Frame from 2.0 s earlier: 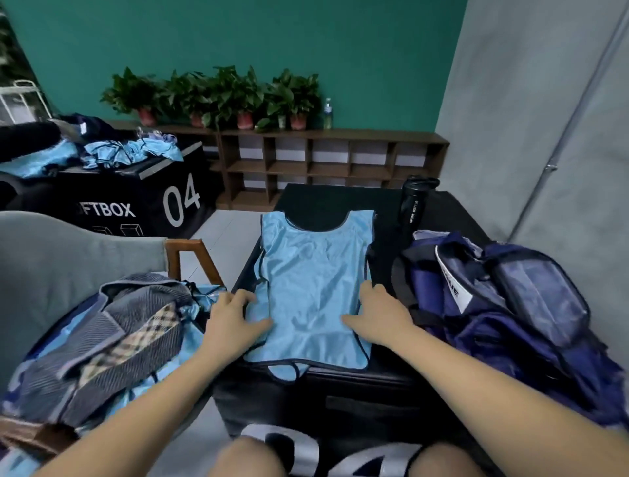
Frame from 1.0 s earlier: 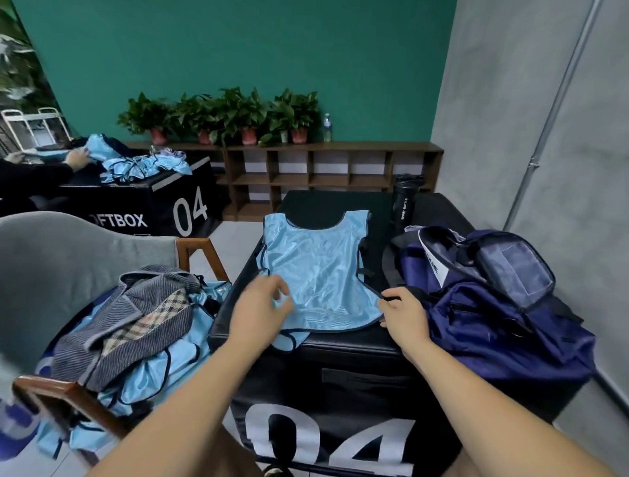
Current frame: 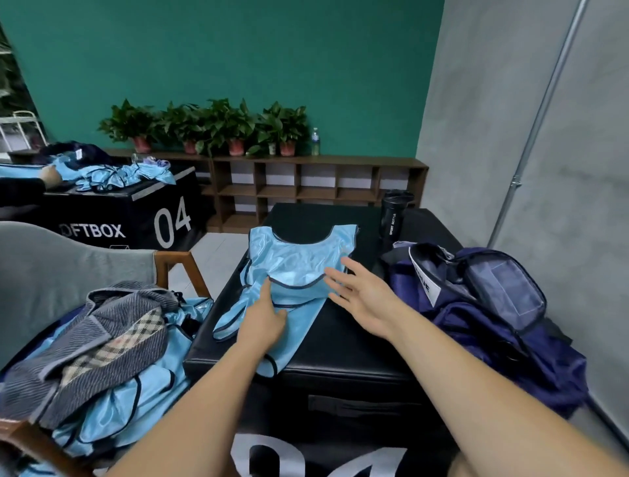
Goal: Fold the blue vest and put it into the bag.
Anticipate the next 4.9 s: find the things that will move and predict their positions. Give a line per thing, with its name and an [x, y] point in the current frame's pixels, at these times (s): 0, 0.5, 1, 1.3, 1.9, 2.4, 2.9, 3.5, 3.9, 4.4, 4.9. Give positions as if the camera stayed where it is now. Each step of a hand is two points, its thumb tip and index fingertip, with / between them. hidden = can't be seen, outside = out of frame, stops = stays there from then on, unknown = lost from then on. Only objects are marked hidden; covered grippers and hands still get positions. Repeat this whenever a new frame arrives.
light blue sports vest: [293, 280] [302, 281] [298, 278] [295, 280] [293, 290] [305, 289] [303, 292] stops
left hand: [282, 311]/[271, 280] [291, 321]/[270, 294] [264, 319]/[244, 322] [263, 326]/[256, 319] [339, 357]/[344, 348] [345, 359]/[349, 357] [257, 343]/[237, 350] [216, 346]/[210, 343] [286, 342]/[286, 314] [308, 327]/[304, 324] [335, 319]/[330, 324]
right hand: [333, 277]/[339, 262] [344, 327]/[334, 316] [320, 330]/[318, 303] [307, 315]/[308, 305] [321, 271]/[318, 273] [351, 310]/[349, 304] [324, 341]/[339, 316] [380, 341]/[379, 330] [360, 325]/[369, 319] [388, 319]/[387, 322] [338, 301]/[355, 316]

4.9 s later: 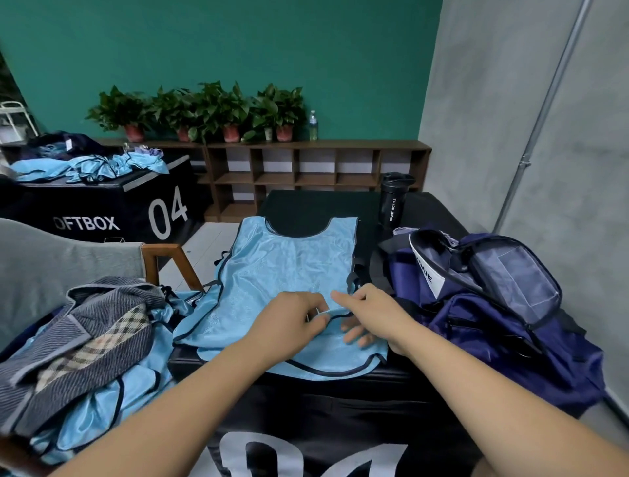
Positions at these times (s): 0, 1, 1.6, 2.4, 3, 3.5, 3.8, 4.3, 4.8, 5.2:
light blue sports vest: [290, 285] [295, 293] [294, 291] [297, 293] [296, 295] [296, 293] [294, 294] [289, 296] [295, 296] [295, 299]
left hand: [328, 315]/[323, 320] [213, 348]/[210, 336] [208, 313]/[203, 309] [232, 374]/[223, 351] [195, 362]/[199, 370] [264, 334]/[253, 315] [233, 327]/[229, 312] [195, 331]/[194, 324] [216, 315]/[220, 306] [233, 271]/[227, 261]
right hand: [332, 295]/[350, 310] [404, 326]/[378, 293] [295, 374]/[292, 347] [298, 332]/[304, 339] [288, 339]/[295, 343] [286, 358]/[294, 361] [298, 358]/[304, 362] [323, 315]/[320, 316] [351, 300]/[363, 299] [332, 260]/[335, 256]

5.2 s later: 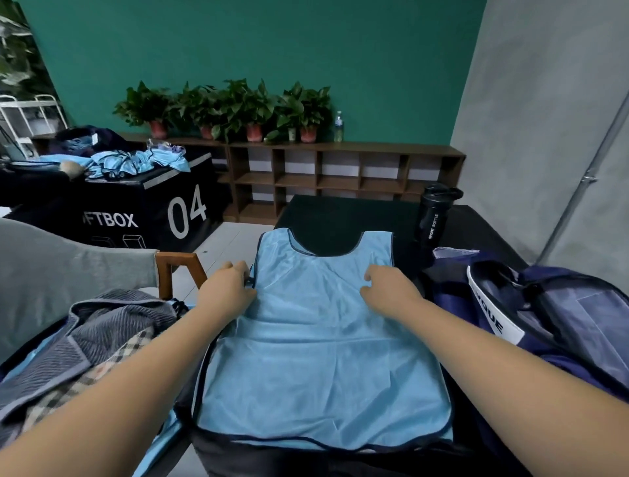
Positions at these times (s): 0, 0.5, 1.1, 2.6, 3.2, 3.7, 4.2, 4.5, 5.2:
light blue sports vest: [322, 329] [326, 322] [329, 315] [330, 344] [328, 372] [325, 370] [325, 363] [324, 363] [313, 355]
left hand: [252, 291]/[247, 279] [264, 258]/[253, 262] [274, 242]/[262, 242] [266, 256]/[258, 261] [237, 406]/[237, 403] [252, 421]/[217, 420] [225, 358]/[206, 354] [220, 355]/[199, 364] [247, 298]/[242, 300]
right hand: [367, 286]/[369, 280] [380, 255]/[390, 249] [399, 244]/[401, 244] [389, 263]/[382, 262] [428, 395]/[426, 396] [448, 446]/[430, 422] [433, 390]/[423, 384] [464, 382]/[437, 380] [365, 423]/[362, 419]

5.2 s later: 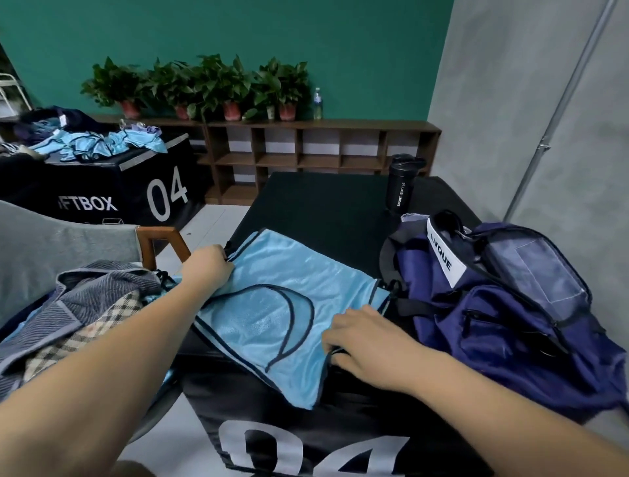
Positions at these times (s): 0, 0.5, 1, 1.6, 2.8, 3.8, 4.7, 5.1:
light blue sports vest: [287, 307] [300, 300] [293, 306] [294, 306] [287, 293] [303, 322] [306, 302] [302, 299]
left hand: [226, 264]/[222, 265] [258, 242]/[264, 242] [277, 264]/[275, 254] [275, 294]/[276, 284] [303, 361]/[303, 351] [255, 305]/[261, 291] [269, 279]/[268, 271] [277, 298]/[284, 286]
right hand: [329, 353]/[327, 351] [284, 398]/[280, 375] [367, 312]/[359, 312] [386, 339]/[380, 337] [339, 360]/[348, 346] [353, 300]/[356, 300] [357, 260]/[360, 241] [326, 300]/[322, 292]

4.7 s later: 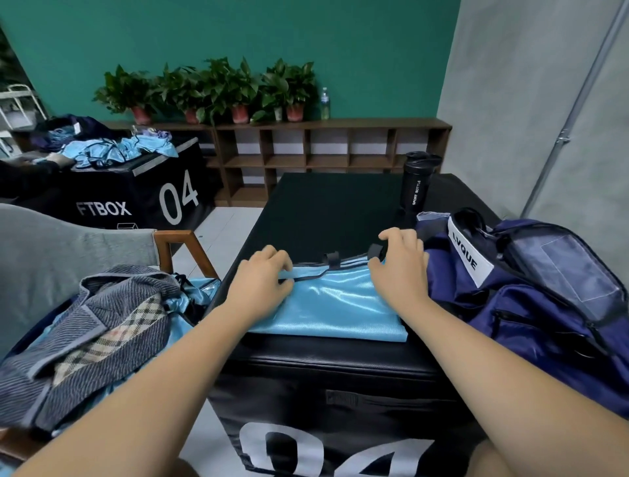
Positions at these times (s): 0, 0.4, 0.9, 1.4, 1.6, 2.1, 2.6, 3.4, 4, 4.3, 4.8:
light blue sports vest: [326, 303] [322, 301] [319, 299] [317, 298] [316, 298] [312, 296] [336, 301] [345, 303] [342, 298] stops
left hand: [288, 281]/[288, 273] [297, 300]/[304, 287] [292, 285]/[279, 268] [265, 288]/[243, 293] [262, 287]/[249, 289] [261, 256]/[248, 239] [339, 275]/[333, 251] [352, 280]/[354, 260] [321, 345]/[319, 323] [316, 339]/[321, 329] [325, 336]/[327, 326]
right hand: [377, 260]/[380, 241] [347, 301]/[342, 293] [344, 300]/[353, 257] [356, 299]/[362, 260] [356, 305]/[363, 266] [358, 309]/[361, 272] [357, 309]/[363, 270] [382, 298]/[376, 263] [352, 318]/[352, 306] [352, 353]/[351, 313] [351, 351]/[351, 316]

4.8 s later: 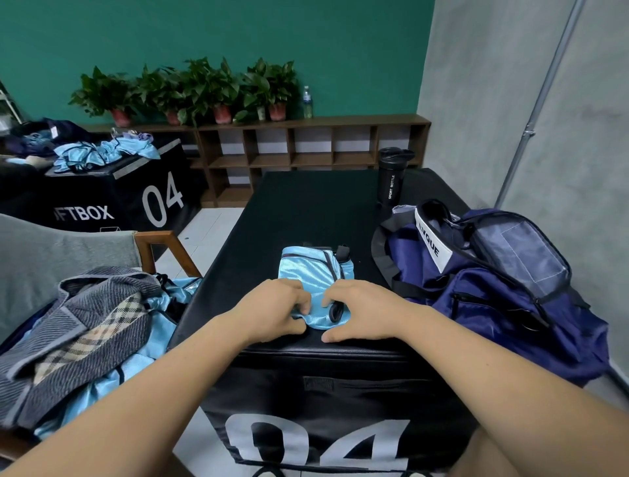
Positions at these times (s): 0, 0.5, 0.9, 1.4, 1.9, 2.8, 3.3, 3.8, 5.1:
light blue sports vest: [316, 288] [320, 302] [325, 308] [324, 307] [322, 308] [459, 210] [500, 247] [470, 266] [485, 255]
navy blue duffel bag: [488, 290] [488, 290] [488, 290] [488, 290] [488, 290] [488, 290] [503, 302] [490, 303] [490, 304]
left hand: [300, 325]/[301, 316] [311, 285]/[303, 278] [303, 292]/[305, 297] [308, 279]/[294, 290] [304, 277]/[288, 286] [394, 193]/[383, 194] [442, 231]/[425, 229] [413, 263]/[423, 254] [476, 273]/[494, 247]
right hand: [324, 338]/[324, 306] [337, 284]/[358, 293] [332, 281]/[337, 284] [343, 271]/[355, 280] [353, 290]/[333, 280] [441, 194]/[438, 181] [487, 229]/[483, 220] [468, 248]/[450, 241] [525, 186]/[533, 194]

